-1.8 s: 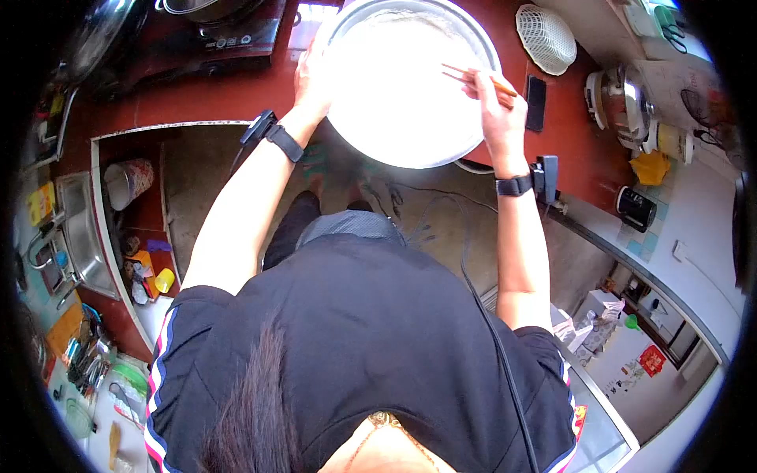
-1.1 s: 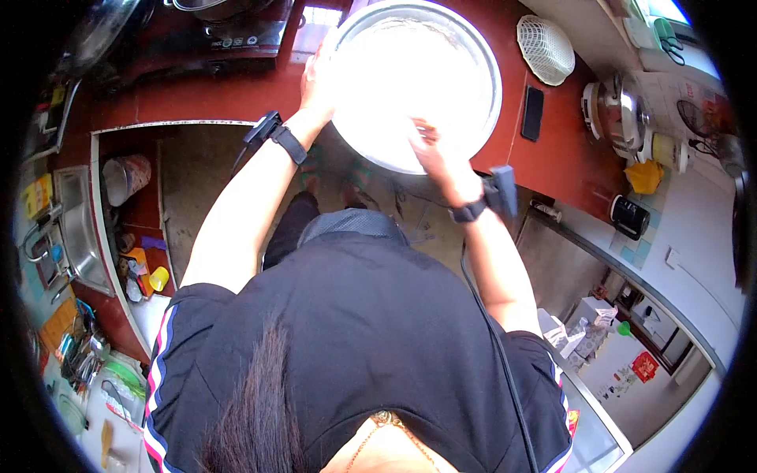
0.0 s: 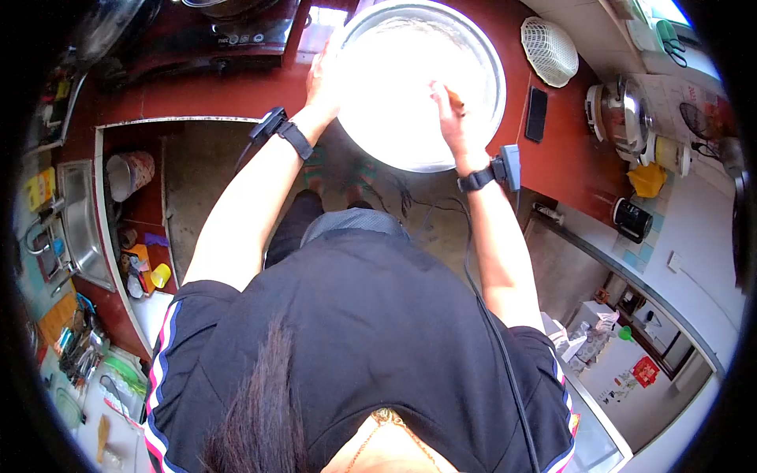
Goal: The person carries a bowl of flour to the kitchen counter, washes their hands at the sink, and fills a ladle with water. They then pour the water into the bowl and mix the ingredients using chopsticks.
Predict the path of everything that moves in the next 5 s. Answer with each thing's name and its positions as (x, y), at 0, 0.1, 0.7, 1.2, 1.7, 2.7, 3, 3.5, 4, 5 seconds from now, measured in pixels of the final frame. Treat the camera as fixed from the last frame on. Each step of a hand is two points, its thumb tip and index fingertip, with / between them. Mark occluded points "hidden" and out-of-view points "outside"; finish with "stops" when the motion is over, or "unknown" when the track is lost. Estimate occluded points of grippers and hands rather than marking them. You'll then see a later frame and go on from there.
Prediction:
pair of wooden chopsticks: (450, 96) (442, 115) (425, 166) hidden hidden hidden hidden hidden hidden hidden
long-handled steel water ladle: hidden hidden hidden hidden (104, 384) (96, 368) (91, 367) (84, 364) (84, 364) (70, 351)
left hand: (347, 55)/(338, 31) (348, 57)/(338, 32) (321, 68)/(318, 52) (177, 233)/(177, 224) (122, 331)/(123, 326) (86, 359)/(90, 364) (85, 353)/(87, 357) (82, 351)/(85, 351) (82, 356)/(85, 357) (89, 349)/(88, 341)
right hand: (439, 97)/(440, 91) (432, 116)/(432, 105) (422, 164)/(429, 144) (380, 201)/(386, 184) (195, 259)/(174, 251) (77, 283)/(77, 279) (74, 283)/(75, 282) (78, 285)/(80, 284) (80, 275)/(82, 274) (69, 267)/(70, 266)

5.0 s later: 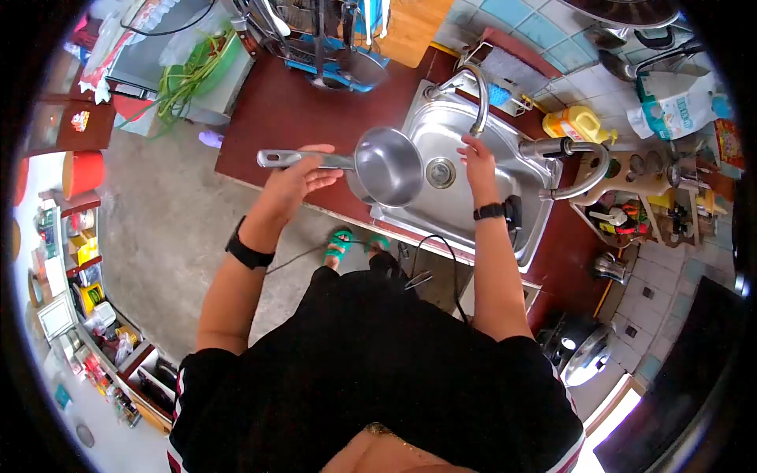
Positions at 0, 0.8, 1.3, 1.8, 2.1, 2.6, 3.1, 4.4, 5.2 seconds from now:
long-handled steel water ladle: (381, 167) (435, 140) (449, 153) (456, 172) (442, 166) (440, 166) (441, 163) outside outside
left hand: (317, 156)/(332, 149) (373, 146)/(387, 143) (383, 151)/(391, 147) (387, 191)/(378, 186) (380, 197)/(373, 187) (388, 202)/(380, 195) (390, 201)/(382, 193) (437, 468)/(436, 463) outside
right hand: (468, 147)/(463, 139) (459, 111)/(461, 107) (455, 177)/(456, 176) (465, 185)/(465, 182) (470, 159)/(472, 154) (463, 109)/(460, 109) (476, 93)/(466, 90) outside outside

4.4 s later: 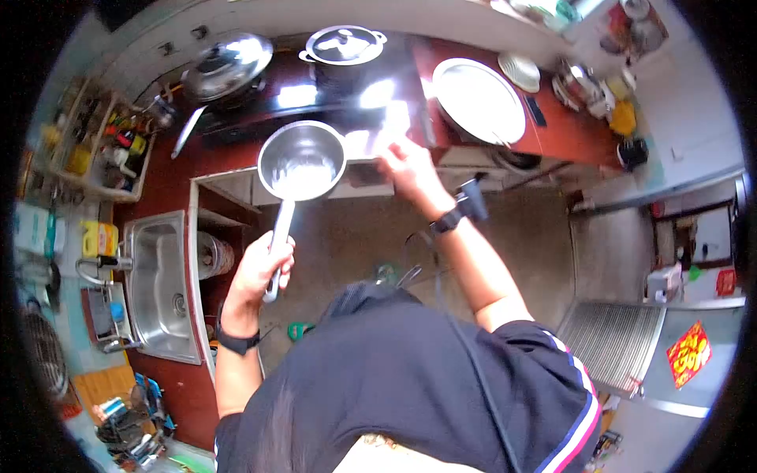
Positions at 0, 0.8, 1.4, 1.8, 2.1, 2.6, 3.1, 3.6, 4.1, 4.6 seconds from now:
pair of wooden chopsticks: (497, 137) (511, 112) (533, 99) (542, 93) (542, 94) (544, 94) (552, 100) (553, 100) (547, 98) (529, 99)
long-handled steel water ladle: (302, 163) (471, 42) (491, 41) (474, 45) (467, 48) (491, 74) (510, 66) (514, 68) (496, 50) (444, 39)
left hand: (290, 249)/(291, 249) (451, 77)/(446, 80) (475, 68)/(469, 68) (460, 68)/(450, 69) (451, 80)/(441, 78) (470, 107)/(462, 101) (487, 95)/(477, 83) (493, 96)/(484, 84) (476, 76)/(471, 77) (431, 59)/(428, 62)
right hand: (380, 153)/(382, 159) (498, 119)/(500, 118) (517, 107)/(515, 105) (527, 103)/(524, 101) (529, 101)/(525, 98) (533, 99)/(529, 96) (543, 106)/(539, 104) (545, 105)/(541, 104) (537, 103)/(533, 101) (520, 104)/(518, 102)

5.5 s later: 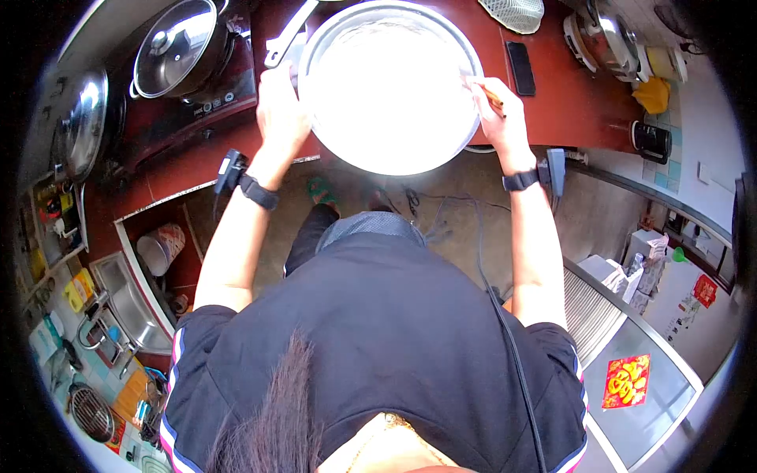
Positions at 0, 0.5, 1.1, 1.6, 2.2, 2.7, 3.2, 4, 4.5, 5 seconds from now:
pair of wooden chopsticks: (487, 95) (486, 84) (423, 68) (446, 72) (484, 118) (448, 93) (455, 88) (410, 31) (392, 48) (375, 132)
right hand: (473, 94)/(473, 85) (477, 85)/(471, 83) (411, 68)/(408, 62) (432, 72)/(429, 69) (465, 109)/(461, 106) (440, 92)/(434, 90) (440, 82)/(434, 77) (404, 33)/(397, 31) (379, 53)/(376, 51) (357, 125)/(349, 114)

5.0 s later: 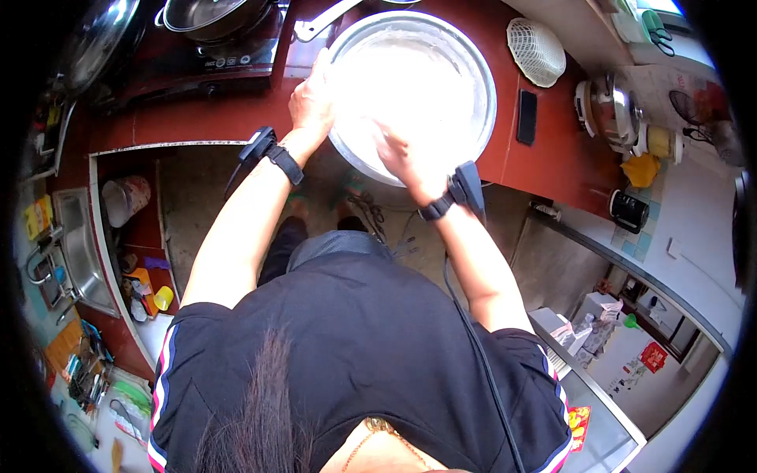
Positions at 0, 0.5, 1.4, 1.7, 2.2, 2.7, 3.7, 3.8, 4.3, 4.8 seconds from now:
pair of wooden chopsticks: (390, 135) (428, 70) (448, 118) (476, 86) (433, 56) (465, 51) (482, 92) (466, 80) (463, 112) (469, 125)
left hand: (331, 69)/(326, 54) (331, 68)/(325, 53) (337, 69)/(333, 52) (351, 49)/(348, 31) (344, 61)/(340, 42) stops
right hand: (375, 122)/(371, 110) (414, 68)/(408, 61) (432, 112)/(427, 103) (464, 81)/(458, 77) (419, 61)/(412, 51) (452, 50)/(443, 45) (471, 83)/(465, 78) (454, 75)/(448, 70) (448, 104)/(443, 97) (443, 119)/(437, 107)

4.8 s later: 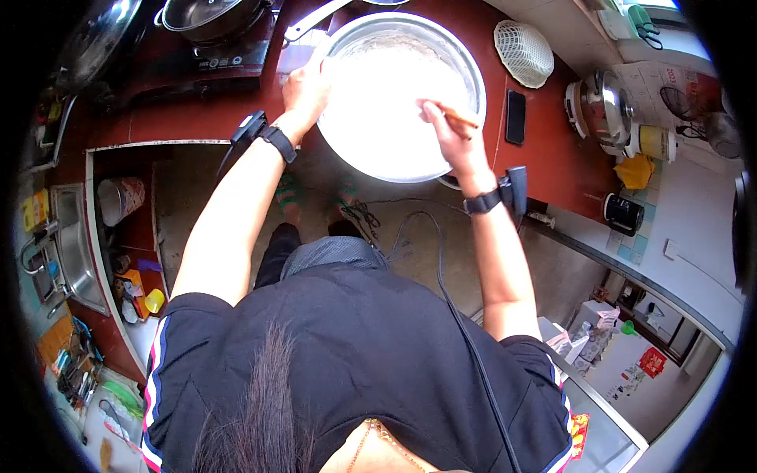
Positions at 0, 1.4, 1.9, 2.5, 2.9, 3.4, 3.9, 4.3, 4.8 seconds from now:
pair of wooden chopsticks: (450, 115) (418, 148) (474, 125) (474, 145) (457, 133) (499, 163) (508, 178) (506, 182) (498, 179)
long-handled steel water ladle: (337, 5) (337, 5) (324, 12) (346, 9) outside (432, 75) (482, 203) (537, 203) (522, 183)
left hand: (330, 61)/(326, 42) (328, 67)/(323, 46) (317, 46)/(308, 26) (335, 22)/(317, 21) (330, 9)/(308, 7) (258, 114)/(246, 100) (284, 167)/(279, 149) (351, 154)/(351, 135) (314, 128)/(303, 115)
right hand: (423, 109)/(417, 98) (400, 143)/(390, 133) (455, 118)/(446, 110) (450, 137)/(440, 131) (443, 130)/(438, 122) (489, 152)/(479, 144) (503, 166)/(496, 155) (506, 170)/(499, 160) (497, 169)/(489, 159)

